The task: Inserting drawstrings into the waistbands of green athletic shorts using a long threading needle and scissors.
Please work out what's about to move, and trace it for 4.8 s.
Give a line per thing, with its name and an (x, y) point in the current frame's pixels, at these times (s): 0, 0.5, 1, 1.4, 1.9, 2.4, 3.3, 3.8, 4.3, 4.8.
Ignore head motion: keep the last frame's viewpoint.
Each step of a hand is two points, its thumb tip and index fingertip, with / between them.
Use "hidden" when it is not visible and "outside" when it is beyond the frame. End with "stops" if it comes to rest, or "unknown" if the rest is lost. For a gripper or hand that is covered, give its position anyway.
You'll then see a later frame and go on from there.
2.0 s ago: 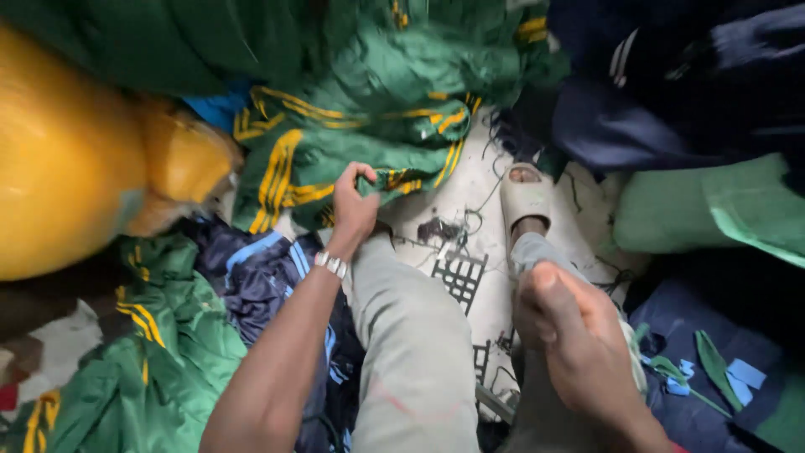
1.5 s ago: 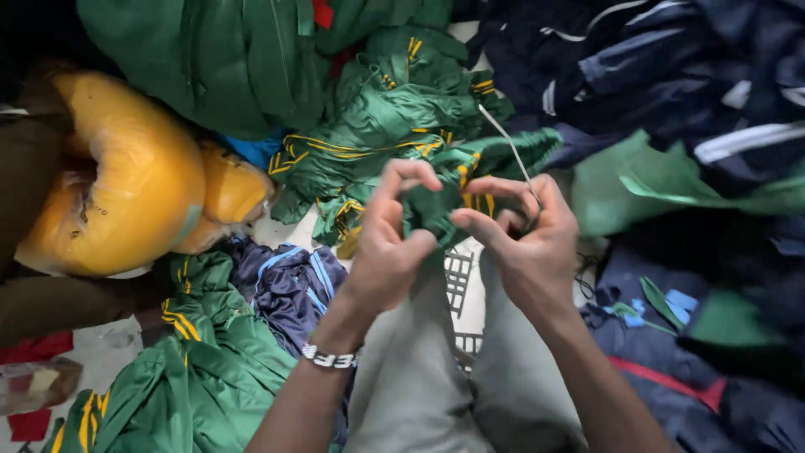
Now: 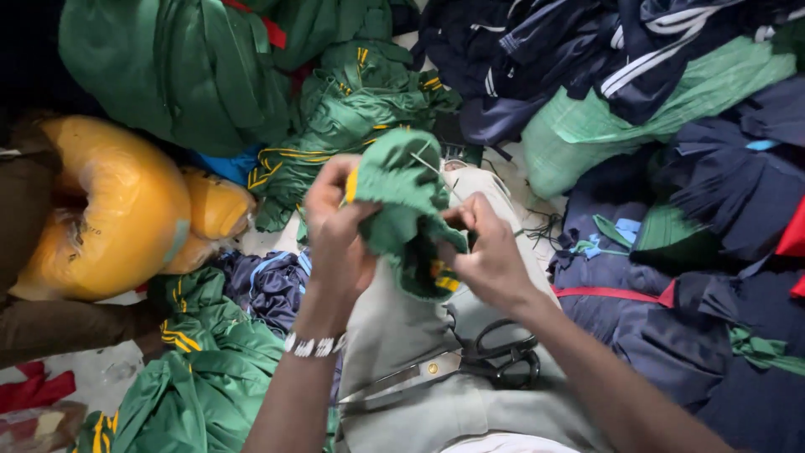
green shorts with yellow stripes: (405, 208) (444, 232) (462, 266) (477, 257) (466, 251) (474, 247) (502, 255) (464, 277) (461, 282) (455, 309)
long metal threading needle: (436, 174) (469, 160) (505, 144) (530, 123) (514, 153) (527, 153) (594, 124) (506, 245) (475, 254) hidden
left hand: (380, 200)/(370, 175) (387, 300)/(412, 233) (457, 233)/(479, 209) (468, 276)/(490, 247) (413, 230)/(425, 164) (418, 233)/(419, 176) (444, 262)/(502, 216) (440, 266)/(476, 243) (463, 274)/(486, 239) (461, 278)/(489, 250)
right hand: (441, 245)/(467, 232) (548, 213)/(536, 201) (518, 226)/(535, 213) (540, 205)/(561, 192) (523, 230)/(537, 219) (536, 230)/(554, 214) (582, 214)/(603, 193) (549, 240)/(582, 276) (482, 244)/(510, 268) (461, 258)/(430, 235)

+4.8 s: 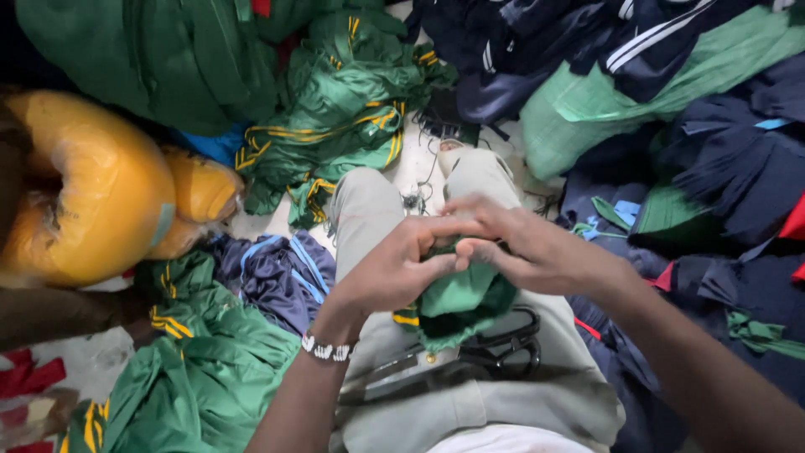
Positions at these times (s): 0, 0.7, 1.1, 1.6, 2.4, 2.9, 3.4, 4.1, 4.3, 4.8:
green shorts with yellow stripes: (459, 296) (473, 249) (468, 258) (475, 241) (464, 240) (478, 228) (470, 222) (476, 244) (472, 226) (474, 255)
left hand: (466, 264)/(495, 234) (452, 233)/(446, 221) (457, 229)/(458, 215) (441, 233)/(453, 211) (467, 211)/(432, 239) (453, 209)/(454, 193) (420, 221)/(432, 172) (457, 212)/(462, 200) (411, 239)/(425, 209) (466, 227)/(464, 226)
right hand: (466, 243)/(433, 220) (480, 215)/(484, 203) (450, 225)/(467, 193) (486, 192)/(492, 202) (496, 210)/(497, 227) (482, 197)/(490, 183) (481, 187)/(483, 165) (450, 211)/(457, 192) (500, 179)/(511, 172) (468, 207)/(475, 204)

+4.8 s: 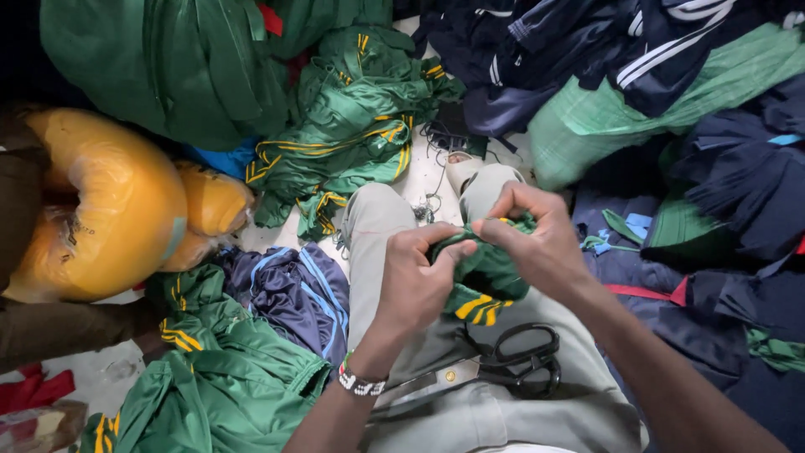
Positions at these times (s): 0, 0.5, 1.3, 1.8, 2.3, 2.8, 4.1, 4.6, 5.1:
green shorts with yellow stripes: (484, 274) (476, 278) (463, 227) (503, 262) (484, 248) (467, 241) (479, 262) (492, 226) (502, 250)
left hand: (476, 247)/(474, 246) (472, 231)/(453, 267) (426, 206)/(439, 214) (476, 226)/(484, 204) (466, 227)/(464, 212) (397, 236)/(406, 214) (484, 222)/(473, 242) (450, 247)/(442, 293) (448, 234)/(459, 219)
right hand: (478, 226)/(485, 223) (503, 218)/(486, 246) (531, 281)/(521, 123) (480, 225)/(469, 195) (520, 180)/(526, 190) (493, 194)/(500, 176) (516, 211)/(518, 221) (591, 164)/(584, 153) (551, 200)/(570, 201)

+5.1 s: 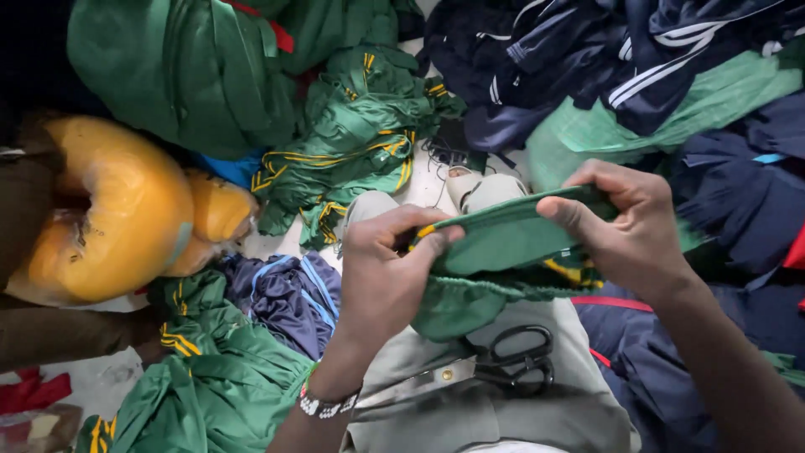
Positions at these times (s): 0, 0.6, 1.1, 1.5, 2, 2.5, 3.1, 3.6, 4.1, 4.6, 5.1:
green shorts with yellow stripes: (497, 258) (479, 256) (503, 286) (499, 257) (492, 268) (484, 235) (484, 228) (499, 239) (495, 261) (495, 274) (475, 273)
left hand: (446, 241)/(457, 227) (413, 265)/(438, 240) (475, 264)/(486, 252) (446, 261)/(474, 236) (507, 246)/(485, 244) (431, 241)/(436, 250) (450, 226)/(451, 255) (468, 228)/(475, 211) (472, 243)/(476, 234) (476, 243)/(486, 253) (436, 209)/(425, 203)
right hand: (543, 212)/(561, 213) (514, 214)/(515, 210) (481, 261)/(479, 234) (520, 211)/(530, 204) (508, 194)/(487, 205) (581, 173)/(580, 188) (531, 281)/(516, 137) (476, 248)/(461, 192) (506, 209)/(514, 209) (500, 227)/(515, 239) (478, 221)/(475, 232)

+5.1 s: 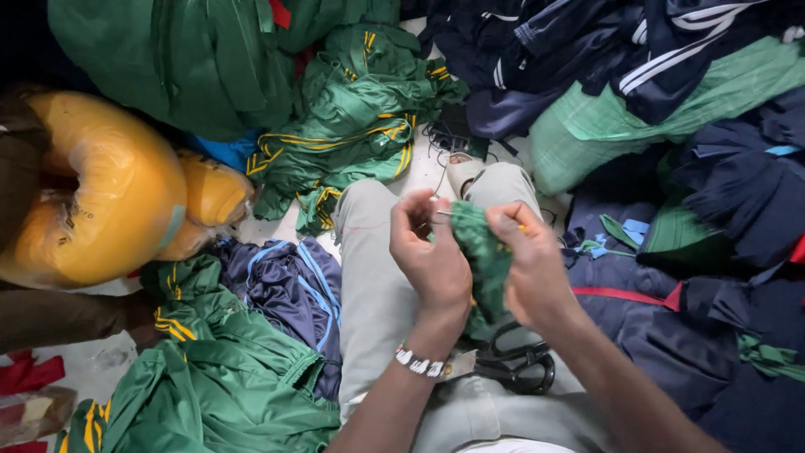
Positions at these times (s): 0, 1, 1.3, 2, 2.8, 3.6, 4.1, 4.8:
green shorts with yellow stripes: (484, 264) (468, 300) (480, 248) (483, 238) (461, 227) (469, 238) (428, 197) (458, 209)
long metal threading needle: (444, 214) (503, 218) (533, 189) (518, 201) hidden hidden hidden (615, 196)
left hand: (446, 197)/(434, 191) (466, 195)/(467, 252) (482, 232)/(474, 233) (483, 219)/(470, 257) (532, 273)/(535, 239) (468, 226)/(438, 178) (299, 185)/(301, 181) (330, 158)/(325, 175)
right hand: (489, 211)/(486, 222) (485, 210)/(468, 242) (520, 181)/(481, 196) (544, 149)/(542, 170) (483, 226)/(495, 209) (508, 220)/(515, 214) (530, 211)/(543, 203) (608, 248)/(619, 233)

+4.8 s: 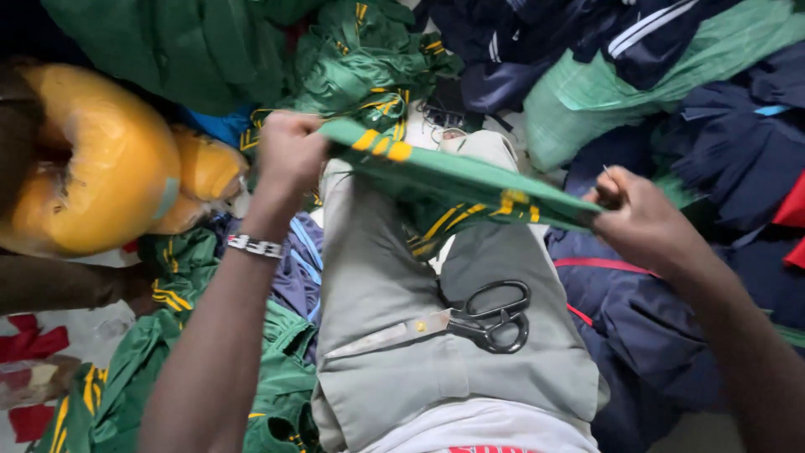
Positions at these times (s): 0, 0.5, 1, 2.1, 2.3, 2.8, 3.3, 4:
green shorts with yellow stripes: (453, 189) (537, 216) (517, 217) (495, 190) stops
long metal threading needle: (608, 171) (675, 149) hidden hidden hidden hidden hidden hidden
black-handled tailor scissors: (441, 321) (441, 321) (441, 321) (441, 321) (433, 320) (417, 329) (461, 305) (478, 287)
green drawstring cord: hidden hidden (514, 178) (480, 207) (454, 207) (420, 219) (412, 219) (454, 201)
left hand: (325, 137)/(321, 154) (466, 161)/(475, 183) (532, 157)/(532, 172) (459, 203)/(466, 215) (412, 223)/(417, 242) (375, 235)/(392, 246) (368, 236)/(385, 247) (379, 234)/(385, 240)
right hand: (601, 224)/(611, 209) (683, 200)/(672, 189) (569, 233)/(606, 226) (518, 272)/(553, 244) (501, 336)/(488, 310) (503, 343)/(480, 316) (543, 369)/(516, 300) (541, 344)/(545, 308)

